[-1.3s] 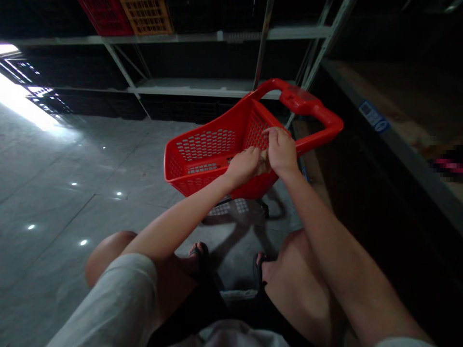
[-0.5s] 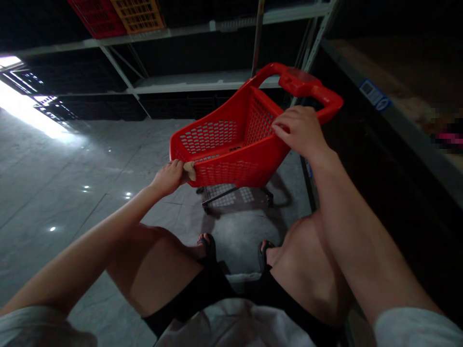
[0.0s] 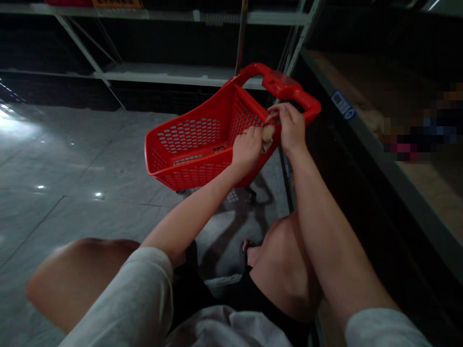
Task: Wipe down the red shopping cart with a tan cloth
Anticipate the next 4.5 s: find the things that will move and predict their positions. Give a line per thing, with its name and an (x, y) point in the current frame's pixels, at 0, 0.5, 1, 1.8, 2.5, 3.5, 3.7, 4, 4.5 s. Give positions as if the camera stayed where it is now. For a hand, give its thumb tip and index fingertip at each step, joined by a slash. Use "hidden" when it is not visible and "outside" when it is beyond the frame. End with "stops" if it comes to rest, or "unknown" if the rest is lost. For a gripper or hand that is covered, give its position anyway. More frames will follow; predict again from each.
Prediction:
red shopping cart: (217, 137) (219, 138) (221, 139) (220, 136) (223, 131) (218, 130) (219, 130) (223, 127) (227, 118)
tan cloth: (266, 137) (241, 159) (248, 180) (238, 171) (216, 155) (196, 171) (191, 174) (193, 177) (203, 169)
left hand: (259, 138)/(258, 134) (234, 168)/(244, 166) (245, 183)/(249, 181) (231, 174)/(238, 172) (207, 166)/(215, 161) (183, 177)/(189, 175) (181, 180)/(186, 179) (179, 182)/(185, 181) (199, 171)/(201, 172)
right hand: (280, 103)/(265, 113) (270, 113)/(261, 113) (279, 100)/(262, 111) (240, 141)/(238, 138) (224, 148)/(221, 147) (210, 158)/(205, 151) (209, 151)/(208, 150) (223, 134)/(225, 141) (209, 151)/(214, 157)

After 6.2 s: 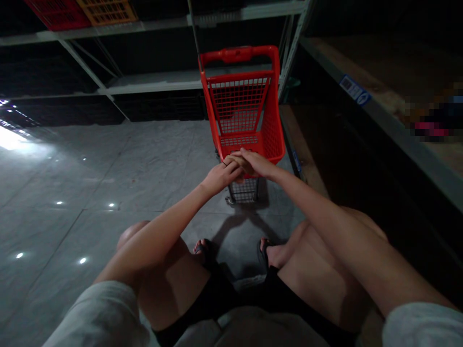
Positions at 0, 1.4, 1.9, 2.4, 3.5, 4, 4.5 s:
red shopping cart: (245, 123) (241, 132) (237, 130) (229, 131) (231, 132) stops
tan cloth: (240, 166) (277, 182) (285, 169) (279, 172) (277, 179) (272, 187) (272, 183)
left hand: (235, 173)/(239, 172) (248, 183)/(243, 182) (247, 185)/(242, 186) (245, 182)/(240, 183) (247, 184)/(244, 187) (248, 186)/(243, 189) (245, 188)/(241, 189)
right hand: (237, 147)/(227, 156) (272, 183)/(277, 179) (284, 174)/(289, 169) (272, 178)/(276, 169) (274, 185)/(277, 175) (269, 191)/(270, 183) (270, 190)/(271, 181)

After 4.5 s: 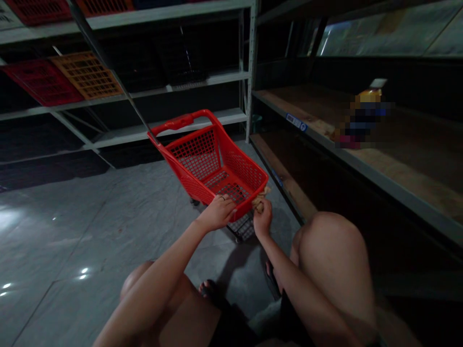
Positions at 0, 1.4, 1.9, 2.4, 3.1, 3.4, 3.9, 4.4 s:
tan cloth: (259, 201) (264, 187) (219, 178) (272, 179) (270, 178) (219, 187) (233, 170) (197, 199)
left hand: (237, 211)/(233, 213) (196, 177)/(196, 172) (208, 179)/(211, 177) (212, 180)/(213, 180) (211, 181)/(215, 179) (213, 181)/(215, 179) (166, 176)/(158, 167) (162, 175)/(167, 176)
right hand: (258, 208)/(257, 201) (263, 191)/(256, 187) (222, 181)/(217, 174) (270, 179)/(273, 173) (267, 181)/(270, 174) (218, 192)/(214, 187) (236, 172)/(234, 165) (195, 207)/(188, 204)

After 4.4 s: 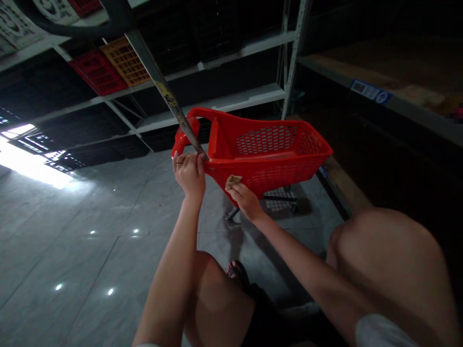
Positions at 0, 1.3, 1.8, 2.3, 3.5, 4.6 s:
tan cloth: (232, 183) (203, 129) (207, 142) (200, 137) (247, 200) (294, 162)
left hand: (200, 155)/(204, 157) (204, 156)/(210, 161) (208, 159)/(215, 163) (213, 160)/(218, 160) (215, 158)/(216, 154) (245, 168)/(254, 153)
right hand: (230, 191)/(222, 188) (203, 133)/(193, 101) (197, 132)/(198, 125) (201, 140)/(198, 114) (240, 197)/(241, 196) (292, 168)/(298, 162)

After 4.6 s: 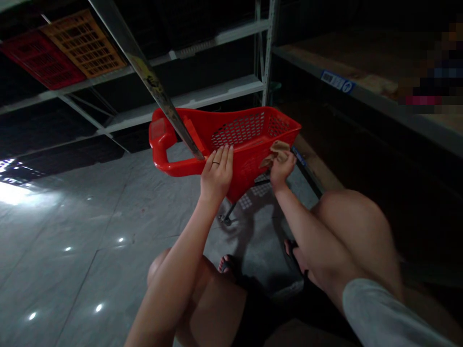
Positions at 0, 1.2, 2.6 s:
tan cloth: (276, 153) (267, 157) (243, 183)
right hand: (274, 160)/(279, 153) (266, 157)/(266, 150) (238, 189)/(236, 184)

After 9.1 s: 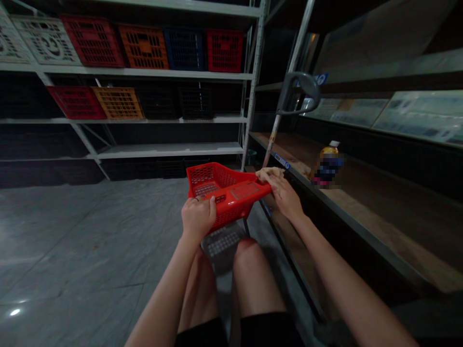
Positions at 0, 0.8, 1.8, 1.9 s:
tan cloth: (268, 174) hidden (246, 179) (260, 176)
left hand: (212, 198)/(207, 207) (199, 197)/(197, 207) (211, 196)/(215, 204) (211, 196)/(216, 204)

